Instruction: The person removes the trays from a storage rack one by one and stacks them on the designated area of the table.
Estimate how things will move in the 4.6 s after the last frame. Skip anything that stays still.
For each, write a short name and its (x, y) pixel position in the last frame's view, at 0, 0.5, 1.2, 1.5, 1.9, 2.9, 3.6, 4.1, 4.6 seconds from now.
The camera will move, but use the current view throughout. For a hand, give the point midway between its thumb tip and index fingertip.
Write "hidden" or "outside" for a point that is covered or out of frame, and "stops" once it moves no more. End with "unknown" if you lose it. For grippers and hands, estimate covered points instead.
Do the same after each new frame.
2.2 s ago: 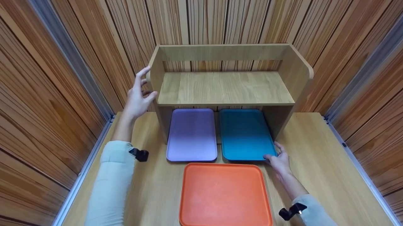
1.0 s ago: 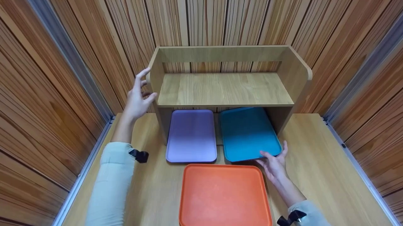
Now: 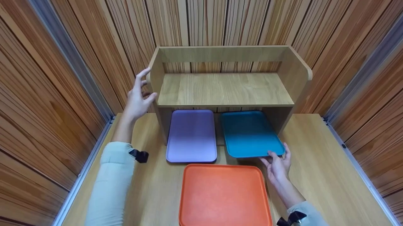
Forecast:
teal plastic tray: (251, 133) (250, 134) (247, 133) (245, 133) (244, 133) (239, 140) (235, 147) (232, 153) (230, 160)
right hand: (282, 146) (283, 146) (282, 143) (282, 141) (283, 140) (283, 140) (279, 142) (275, 143) (273, 146)

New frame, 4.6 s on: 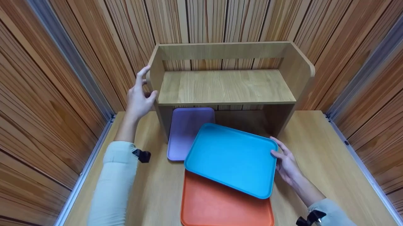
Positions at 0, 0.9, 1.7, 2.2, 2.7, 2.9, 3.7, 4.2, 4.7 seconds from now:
teal plastic tray: (232, 158) (227, 172) (228, 185) (228, 189) (229, 192) (229, 192) (228, 192) stops
right hand: (275, 143) (265, 146) (262, 156) (262, 160) (261, 162) (262, 162) (260, 167) stops

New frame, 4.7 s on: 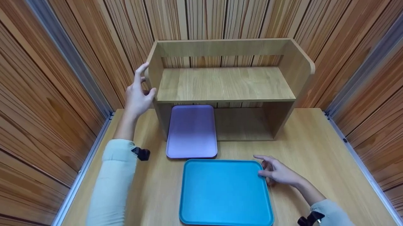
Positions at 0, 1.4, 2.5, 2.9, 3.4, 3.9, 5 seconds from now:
right hand: (259, 164) (236, 149) (220, 140) (220, 139) stops

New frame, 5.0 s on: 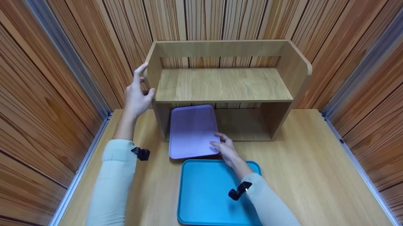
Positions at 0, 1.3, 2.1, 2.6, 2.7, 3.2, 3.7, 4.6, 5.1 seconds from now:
lavender plastic tray: (194, 131) (200, 129) (202, 129) (203, 128) (203, 129) (202, 132) (205, 134) (217, 134) (222, 136)
right hand: (215, 138) (225, 136) (228, 136) (232, 135) (232, 135) (237, 133) (243, 132) (257, 130) (263, 130)

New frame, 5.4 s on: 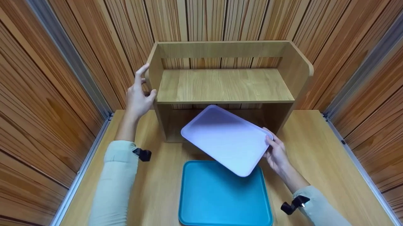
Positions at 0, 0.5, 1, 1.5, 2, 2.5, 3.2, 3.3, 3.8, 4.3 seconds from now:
lavender plastic tray: (227, 138) (232, 142) (232, 150) (229, 160) (229, 168) (229, 175) (228, 187) stops
right hand: (267, 132) (273, 132) (272, 136) (269, 140) (266, 145) (264, 149) (260, 158) (260, 159) (257, 161) (260, 162)

